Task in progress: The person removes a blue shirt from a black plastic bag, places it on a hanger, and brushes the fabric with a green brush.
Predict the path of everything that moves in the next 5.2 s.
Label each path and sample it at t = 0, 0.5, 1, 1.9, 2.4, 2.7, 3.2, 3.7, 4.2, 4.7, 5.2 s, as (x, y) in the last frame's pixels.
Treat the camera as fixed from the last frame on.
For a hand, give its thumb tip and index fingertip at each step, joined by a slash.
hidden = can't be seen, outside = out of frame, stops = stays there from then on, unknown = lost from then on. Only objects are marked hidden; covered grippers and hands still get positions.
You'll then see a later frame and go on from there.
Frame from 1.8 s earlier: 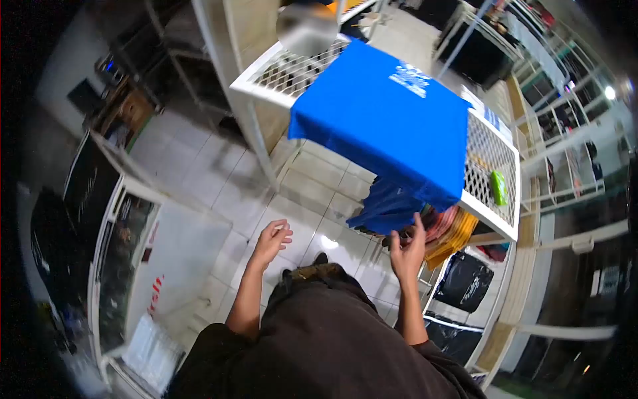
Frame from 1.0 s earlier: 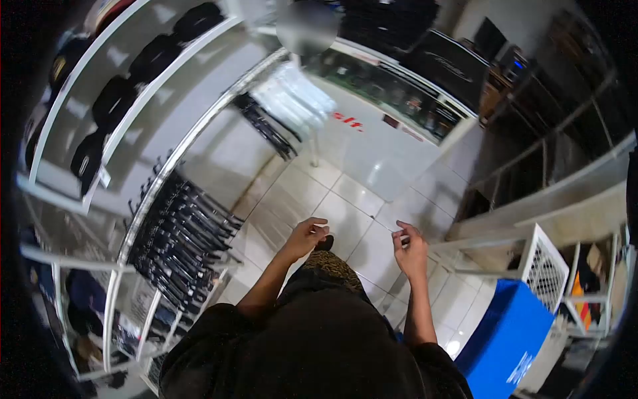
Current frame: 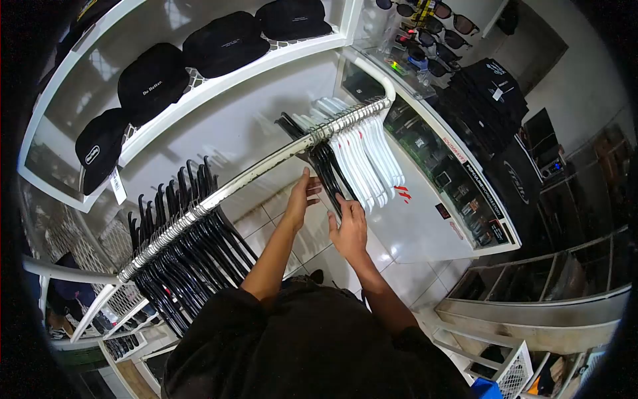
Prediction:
blue printed T-shirt: (485, 389) (485, 389) (485, 389) (485, 389) outside outside outside outside outside outside outside
black plastic hanger: (321, 165) (372, 226) (456, 353) outside outside outside outside outside outside hidden hidden
left hand: (304, 167)/(320, 179) (348, 223)/(349, 208) (442, 350)/(452, 339) (465, 394)/outside outside (462, 392)/outside (477, 396)/outside (481, 396)/outside outside outside outside
right hand: (333, 213)/(337, 197) (399, 277)/(403, 265) (445, 368)/(464, 367) outside outside outside outside outside outside outside outside

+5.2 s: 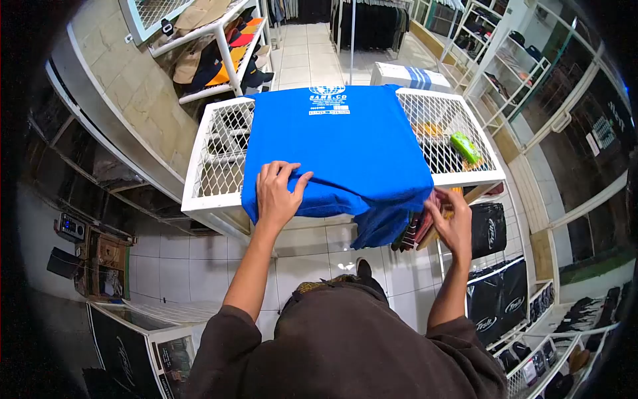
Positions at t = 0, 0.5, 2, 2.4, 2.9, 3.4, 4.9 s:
blue printed T-shirt: (337, 145) (331, 145) (332, 160) (329, 149) (329, 154) (329, 150) (322, 163)
left hand: (308, 172)/(298, 168) (314, 171)/(295, 162) (271, 235)/(270, 235) (312, 188)/(301, 182) (314, 191)/(286, 149) (300, 207)/(288, 179) (299, 169)/(291, 153)
right hand: (423, 207)/(433, 190) (374, 169)/(383, 152) (400, 216)/(404, 218) (368, 178)/(378, 174) (366, 180)/(379, 141) (368, 198)/(370, 175) (341, 124)/(343, 111)

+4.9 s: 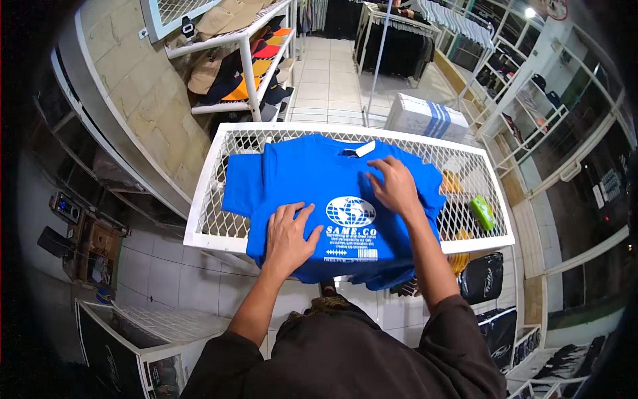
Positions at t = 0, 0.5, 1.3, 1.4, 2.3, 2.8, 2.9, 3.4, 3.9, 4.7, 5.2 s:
blue printed T-shirt: (339, 214) (339, 199) (343, 194) (345, 197) (418, 326) (467, 306) (460, 305) (409, 357) (351, 375) (315, 373) (295, 381)
black plastic hanger: hidden (347, 152) (357, 111) (371, 99) (446, 255) (466, 265) (454, 268) (368, 341) (294, 350) (244, 360) (227, 367)
green brush: (482, 211) (482, 211) (482, 211) (482, 211) (482, 211) (487, 215) (478, 207) (458, 257) (444, 264) (418, 278) (377, 290)
left hand: (318, 226)/(311, 207) (313, 201)/(313, 193) (335, 213)/(331, 197) (337, 219)/(334, 200) (435, 261)/(442, 241) (475, 270)/(464, 262) (464, 273)/(452, 263) (391, 331)/(372, 326) (314, 349)/(300, 340) (262, 358)/(252, 346) (241, 366)/(233, 356)
right hand: (367, 179)/(371, 164) (351, 152)/(355, 147) (367, 70)/(366, 72) (384, 55)/(381, 53) (499, 263)/(504, 244) (501, 230)/(502, 220) (487, 219)/(494, 205) (464, 284)/(491, 255) (430, 290)/(467, 269) (409, 293)/(443, 280) (366, 314)/(399, 299)

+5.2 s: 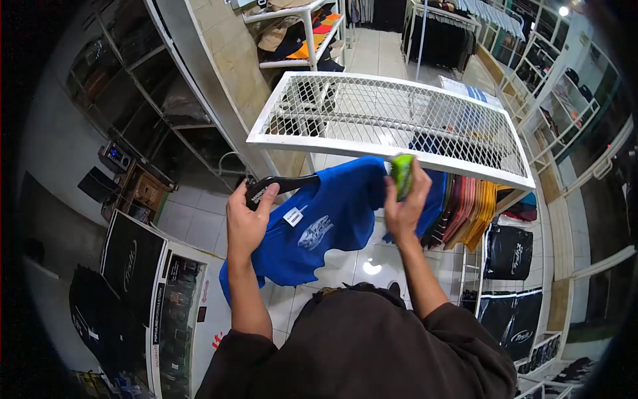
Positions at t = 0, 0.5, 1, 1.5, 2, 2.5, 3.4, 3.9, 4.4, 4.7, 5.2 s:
blue printed T-shirt: (317, 224) (321, 229) (311, 235) (293, 209) (300, 210) (312, 235) (267, 254) (279, 237) (298, 241) (304, 242) (310, 230)
black plastic hanger: (261, 190) (283, 205) (305, 215) (304, 221) (306, 228) (304, 230) (223, 217) (229, 229) (245, 219) (259, 214) (268, 219)
green brush: (402, 175) (392, 176) (374, 183) (367, 185) (394, 179) (409, 186) (306, 216) (347, 161) (381, 162) (372, 172) (399, 173)
left hand: (275, 184)/(270, 185) (294, 210)/(293, 196) (295, 223)/(315, 205) (298, 225)/(318, 211) (300, 227)/(322, 214) (296, 234)/(305, 220) (227, 216)/(235, 227) (229, 226)/(237, 245) (246, 214)/(249, 235) (261, 211)/(262, 231) (282, 218)/(276, 225)
right hand: (390, 180)/(416, 157) (385, 184)/(402, 154) (369, 196)/(375, 164) (362, 199)/(363, 170) (390, 190)/(395, 165) (408, 192)/(412, 174) (299, 230)/(305, 196) (333, 174)/(353, 148) (367, 167)/(393, 148) (363, 183)/(383, 156) (392, 178)/(411, 159)

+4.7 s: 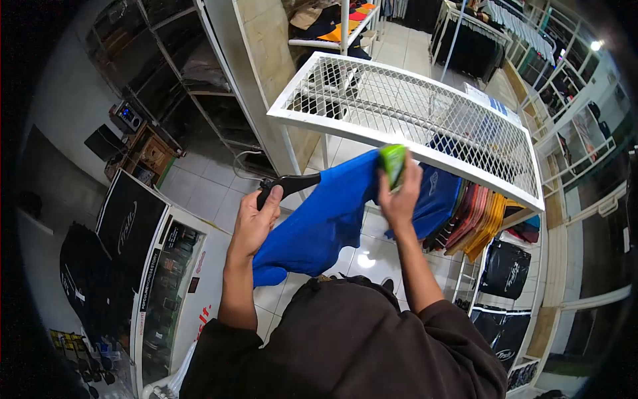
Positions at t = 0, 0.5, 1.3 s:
blue printed T-shirt: (317, 224) (325, 213) (311, 198)
black plastic hanger: (274, 189) (283, 195) (314, 211)
green brush: (393, 165) (419, 170) (417, 158)
left hand: (278, 186)/(274, 207) (299, 197)/(290, 203) (302, 212)/(325, 203)
right hand: (384, 174)/(408, 150) (412, 174)/(433, 159) (412, 166)/(421, 147)

